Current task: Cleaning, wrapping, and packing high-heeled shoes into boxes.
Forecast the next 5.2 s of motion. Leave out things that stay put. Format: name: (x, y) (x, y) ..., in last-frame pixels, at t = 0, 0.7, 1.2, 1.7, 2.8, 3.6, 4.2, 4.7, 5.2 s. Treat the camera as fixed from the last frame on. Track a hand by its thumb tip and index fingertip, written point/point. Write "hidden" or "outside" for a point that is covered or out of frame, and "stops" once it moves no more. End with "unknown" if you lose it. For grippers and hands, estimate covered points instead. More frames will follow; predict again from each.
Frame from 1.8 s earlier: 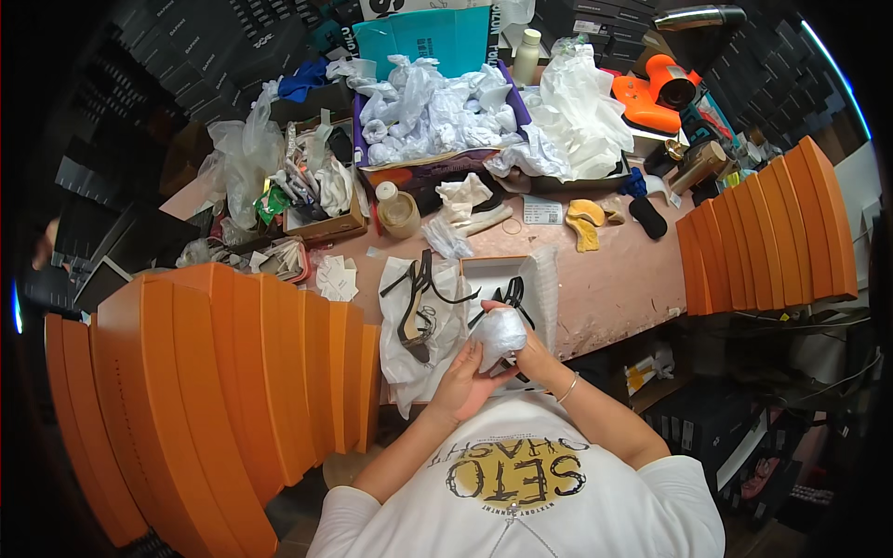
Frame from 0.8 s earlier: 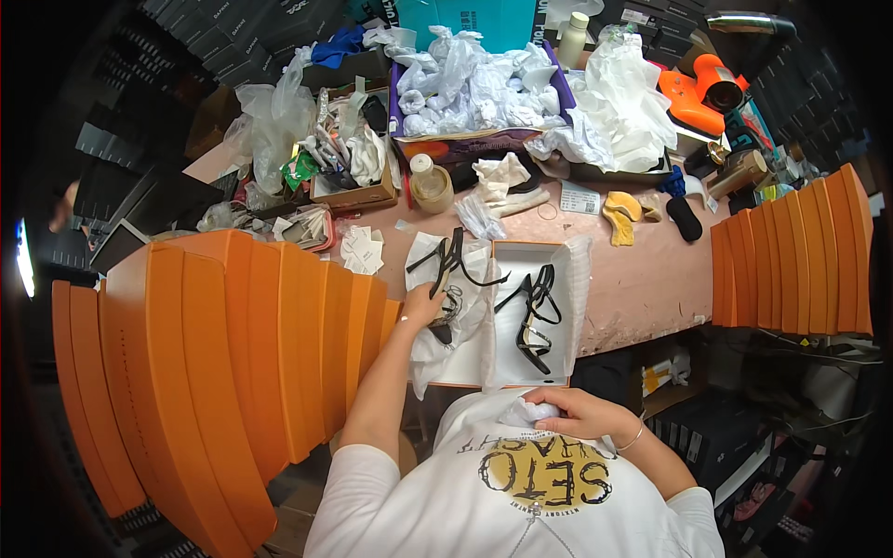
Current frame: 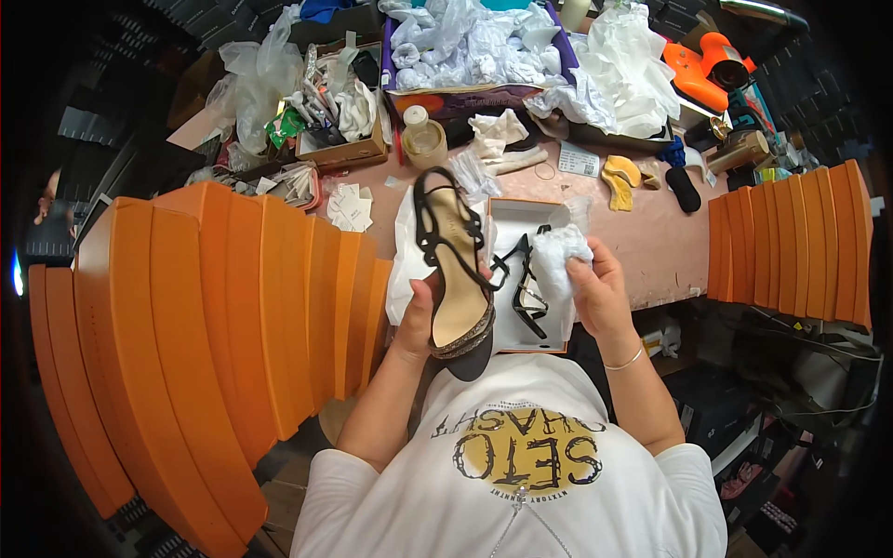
small white tissue wad: (558, 255) (527, 363) (501, 301) (513, 289) (464, 328) (478, 324) (498, 320) (516, 318) (518, 327)
black strappy high-heeled sandal: (456, 272) (447, 388) (492, 370) (484, 369) (471, 351) (507, 340) (527, 335) (547, 332) (549, 340)
crumpled bluish-white paper: (569, 102) (569, 102) (569, 102) (569, 102) (569, 102) (606, 76) (629, 68) stops
left hand: (410, 279)/(477, 256) (513, 309)/(530, 293) (483, 276)/(481, 257) (515, 286)/(511, 246) (472, 348)/(479, 336) (488, 331)/(494, 325) (503, 329)/(507, 323) (524, 324)/(526, 317) (526, 334)/(528, 327)
right hand: (566, 269)/(561, 246) (530, 359)/(519, 349) (499, 306)/(494, 284) (505, 276)/(510, 266) (559, 154)/(554, 146) (615, 108)/(618, 89) (646, 125)/(651, 133) (609, 132)/(607, 126) (628, 129)/(628, 129)

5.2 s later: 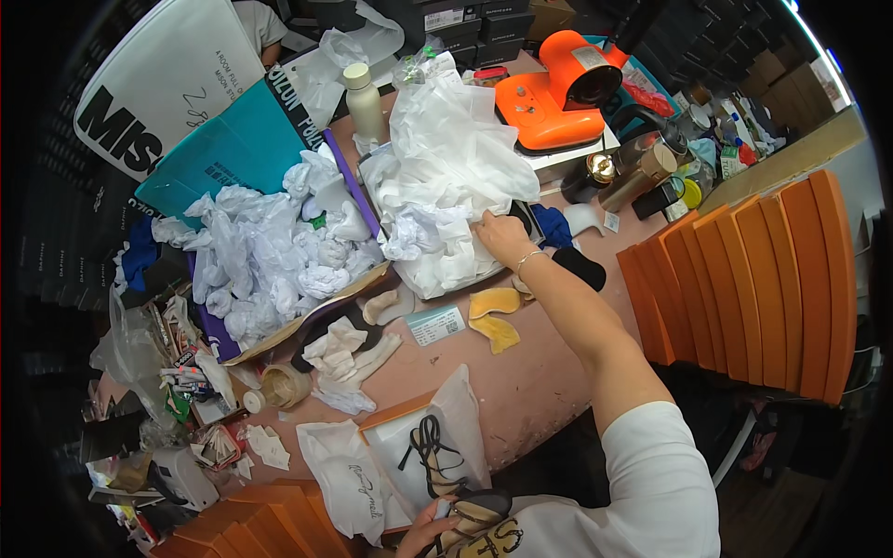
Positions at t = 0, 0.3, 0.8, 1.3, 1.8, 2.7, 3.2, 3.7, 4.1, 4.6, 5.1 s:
small white tissue wad: (444, 509) (445, 511) (442, 509) (422, 500) (413, 516) (411, 531) (417, 527) (396, 508) (372, 512) (470, 498) (453, 506)
black strappy high-heeled sandal: (470, 520) (473, 520) (467, 520) (444, 513) (431, 540) (429, 548) (432, 545) (420, 529) (404, 519) (437, 532) (394, 507)
yellow cleaning brush: (505, 245) (505, 245) (473, 232) (544, 252) (515, 515) (499, 550) (450, 524) (454, 407) (444, 402) stops
crumpled bluish-white paper: (423, 230) (421, 226) (435, 246) stops
left hand: (451, 517)/(454, 501) (452, 518)/(456, 501) (449, 516)/(452, 500) (438, 508)/(442, 494) (428, 524)/(428, 508) (430, 536)/(433, 521) (430, 535)/(435, 517) (412, 520)/(413, 495) (387, 520)/(386, 491) (425, 520)/(425, 493) (412, 538)/(396, 501)
right hand: (487, 230)/(488, 227) (481, 200)/(477, 203) (477, 232)/(480, 227) (563, 264)/(572, 250) (516, 514)/(529, 470) (490, 551)/(471, 533) (455, 536)/(437, 517) (459, 454)/(453, 430) (416, 534)/(407, 523) (478, 518)/(460, 492) (456, 522)/(448, 505)

